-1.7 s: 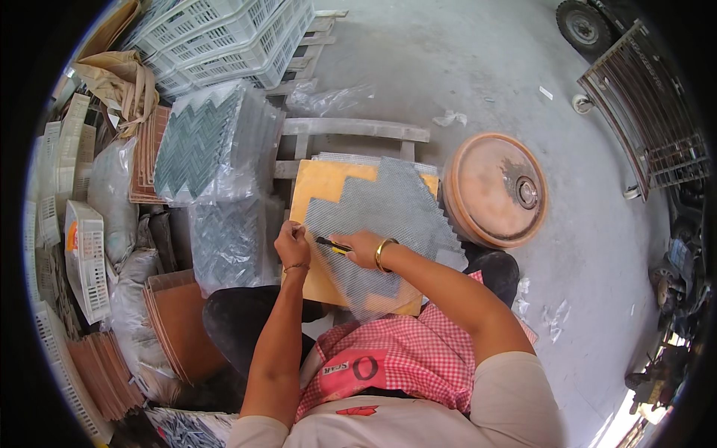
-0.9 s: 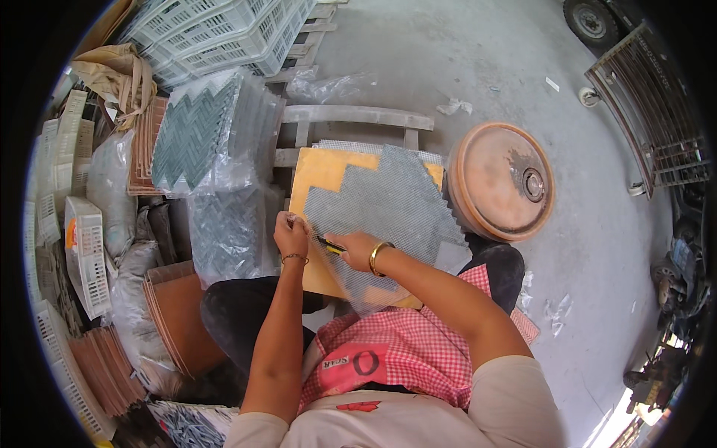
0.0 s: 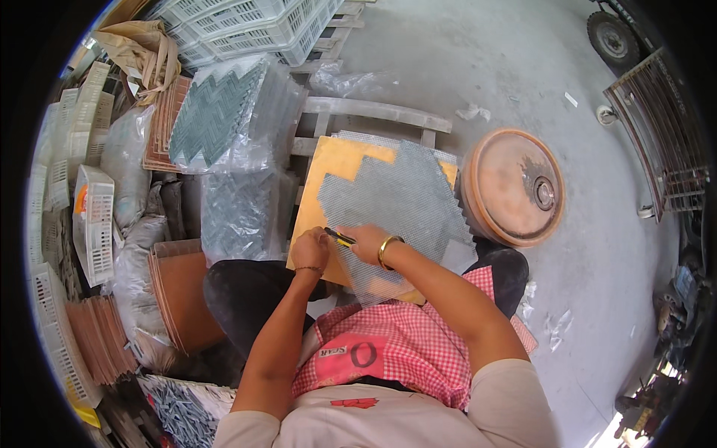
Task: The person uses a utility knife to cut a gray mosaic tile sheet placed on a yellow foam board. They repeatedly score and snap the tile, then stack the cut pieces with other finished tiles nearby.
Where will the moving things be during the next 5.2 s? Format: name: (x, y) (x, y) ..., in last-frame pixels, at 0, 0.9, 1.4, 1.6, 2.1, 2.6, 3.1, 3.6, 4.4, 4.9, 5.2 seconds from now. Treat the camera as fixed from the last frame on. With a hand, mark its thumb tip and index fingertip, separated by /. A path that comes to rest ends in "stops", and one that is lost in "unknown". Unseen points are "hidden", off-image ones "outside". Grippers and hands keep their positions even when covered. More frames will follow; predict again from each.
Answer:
yellow and black utility knife: (343, 239) (360, 242) (352, 258) (359, 268) (367, 268) (369, 234) (337, 234) (338, 253) (342, 244) (338, 258) (341, 264)
gray herringbone mosaic tile sheet: (392, 213) (392, 214) (393, 218) (392, 218) (389, 219) (390, 211) (391, 200) stops
left hand: (324, 236)/(323, 237) (324, 245)/(326, 243) (327, 246)/(325, 246) (327, 245)/(324, 246) (328, 250)/(324, 248) (333, 251)/(331, 250) (320, 226)/(317, 226) (317, 228)/(315, 227) (325, 245)/(323, 243) (322, 244)/(319, 242) (319, 241)/(318, 240)
right hand: (355, 245)/(340, 227) (370, 259)/(357, 236) (367, 265)/(351, 247) (373, 277)/(358, 257) (383, 281)/(368, 257) (377, 247)/(368, 219) (346, 245)/(339, 222) (348, 264)/(342, 242) (352, 259)/(346, 231) (346, 271)/(342, 247) (349, 275)/(343, 250)

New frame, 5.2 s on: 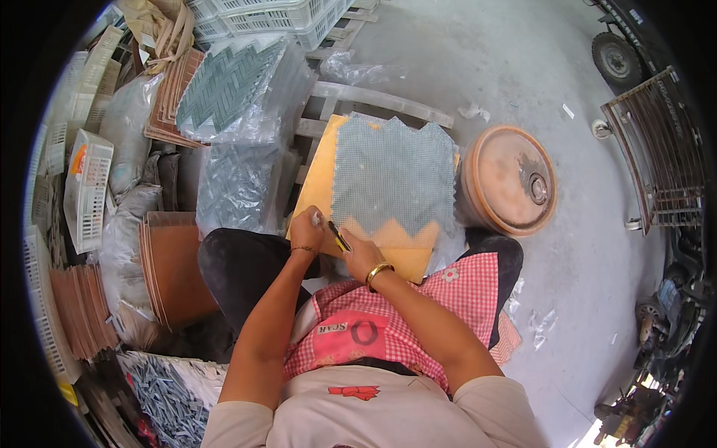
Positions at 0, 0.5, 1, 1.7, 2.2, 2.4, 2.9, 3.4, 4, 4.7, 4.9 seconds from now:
yellow and black utility knife: (341, 240) (388, 165) (409, 142) (360, 181) (338, 184) (344, 184) (341, 179) (356, 186) (362, 193) (365, 195) (359, 193)
gray herringbone mosaic tile sheet: (393, 180) (386, 175) (391, 184) (387, 210) stops
left hand: (319, 217)/(318, 216) (330, 231)/(321, 230) (321, 222)/(321, 218) (322, 177)/(322, 176) (323, 177)/(323, 176) (322, 177)/(323, 175) (321, 178)/(322, 176) (319, 178)/(320, 175) (338, 187)/(337, 188) stops
right hand: (347, 251)/(343, 226) (388, 184)/(397, 161) (418, 157)/(420, 141) (365, 195)/(364, 171) (348, 195)/(335, 170) (357, 192)/(336, 172) (367, 188)/(342, 176) (379, 192)/(356, 180) (373, 205)/(360, 180) (375, 202)/(356, 182) (370, 201)/(352, 179)

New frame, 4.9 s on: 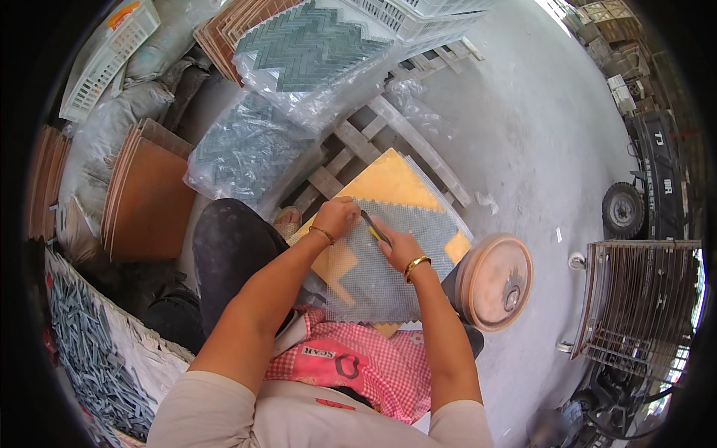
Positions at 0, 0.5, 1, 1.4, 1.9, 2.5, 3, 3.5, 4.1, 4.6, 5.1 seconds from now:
yellow and black utility knife: (376, 233) (366, 248) (357, 248) (349, 253) (355, 273) (347, 242) (343, 242) (353, 253) (353, 250) (349, 254) (363, 266)
left hand: (354, 215)/(355, 215) (354, 213)/(355, 213) (355, 211)/(357, 212) (355, 209)/(356, 209) (352, 210)/(353, 207) (333, 242)/(331, 235) (335, 243)/(331, 239) (336, 241)/(333, 240) stops
right hand: (382, 245)/(377, 217) (369, 258)/(371, 233) (357, 258)/(363, 232) (349, 266)/(356, 239) (353, 285)/(363, 258) (364, 259)/(351, 237) (370, 259)/(347, 241) (379, 274)/(362, 252) (375, 275)/(359, 250) (376, 274)/(356, 251) (383, 284)/(366, 260)

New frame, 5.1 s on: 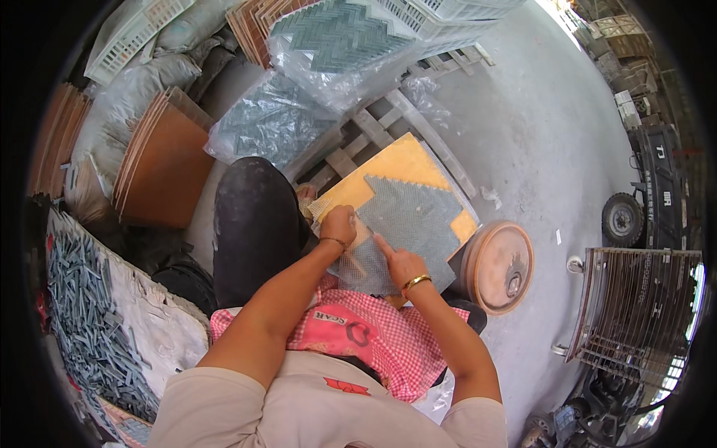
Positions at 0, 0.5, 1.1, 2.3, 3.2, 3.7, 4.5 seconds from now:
yellow and black utility knife: (375, 240) (406, 249) (377, 253) (372, 257) (359, 263) (352, 273) (403, 239)
left hand: (353, 219)/(352, 217) (359, 225)/(363, 222) (361, 231)/(361, 231) (364, 232)/(363, 232) (364, 231)/(363, 232) (364, 227)/(366, 226) (337, 251)/(339, 249)
right hand: (394, 259)/(379, 234) (404, 263)/(406, 233) (379, 267)/(382, 240) (369, 271)/(382, 246) (355, 278)/(370, 253) (349, 286)/(361, 260) (399, 252)/(413, 231)

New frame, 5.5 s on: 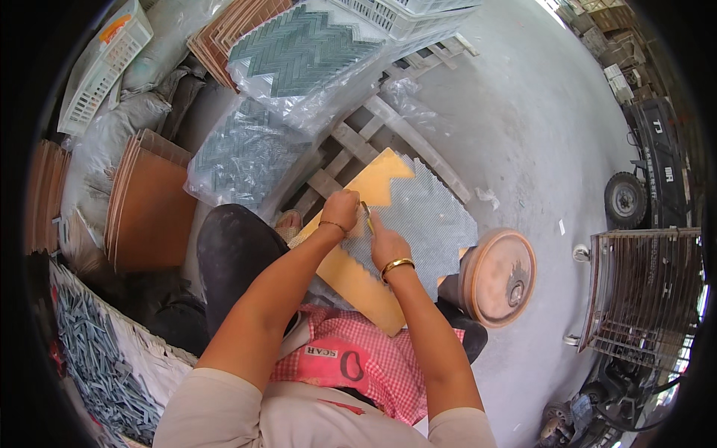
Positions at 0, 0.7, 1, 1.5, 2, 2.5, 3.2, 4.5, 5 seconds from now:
yellow and black utility knife: (369, 220) (375, 252) (377, 251) (368, 248) (357, 259) (346, 254) (339, 258) (314, 266) (441, 318)
left hand: (353, 204)/(353, 206) (354, 203)/(355, 202) (360, 216)/(364, 208) (359, 224)/(357, 222) (358, 220)/(357, 219) (353, 218)/(354, 215) (353, 217)/(354, 215) (353, 206)/(352, 204) (382, 243)/(386, 242)
right hand: (375, 238)/(376, 211) (376, 268)/(383, 240) (377, 265)/(384, 238) (367, 263)/(377, 241) (355, 272)/(367, 250) (345, 265)/(359, 244) (333, 271)/(350, 251) (315, 280)/(325, 255) (442, 321)/(459, 303)

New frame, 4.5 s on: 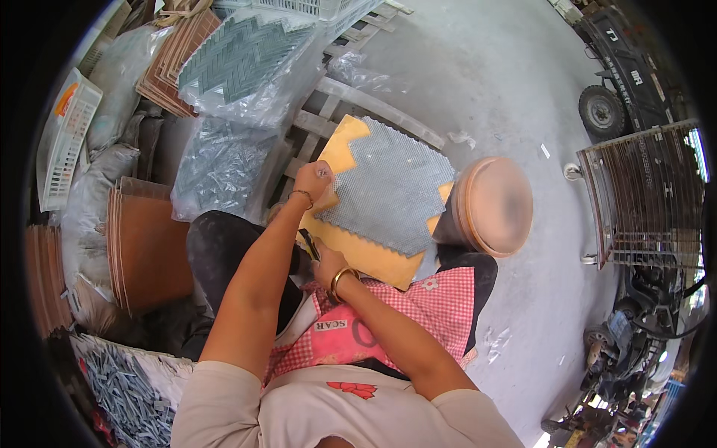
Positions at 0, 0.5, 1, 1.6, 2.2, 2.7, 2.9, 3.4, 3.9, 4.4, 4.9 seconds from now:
yellow and black utility knife: (311, 246) (448, 260) (498, 214) (504, 208) (504, 222) stops
gray herringbone mosaic tile sheet: (387, 188) (392, 186) (392, 186) (386, 183) (387, 153) (320, 185) (259, 254) (255, 269) (210, 249) (179, 154) (212, 172)
left hand: (330, 179)/(329, 178) (368, 204)/(372, 202) (432, 269)/(438, 232) (422, 216)/(415, 178) (400, 142)/(395, 129) (283, 281)/(244, 221) (271, 349)/(246, 317) (184, 293)/(179, 287) (150, 225)/(167, 241) (147, 172)/(142, 168) (183, 170)/(181, 164)
right hand: (316, 259)/(318, 232) (448, 261)/(460, 240) (487, 227)/(507, 214) (506, 215)/(527, 207) (416, 209)/(402, 210) (361, 219)/(341, 208) (336, 227)/(329, 210) (317, 253)/(307, 239) (313, 234)/(306, 214) (222, 155)/(223, 147) (250, 182)/(251, 180)

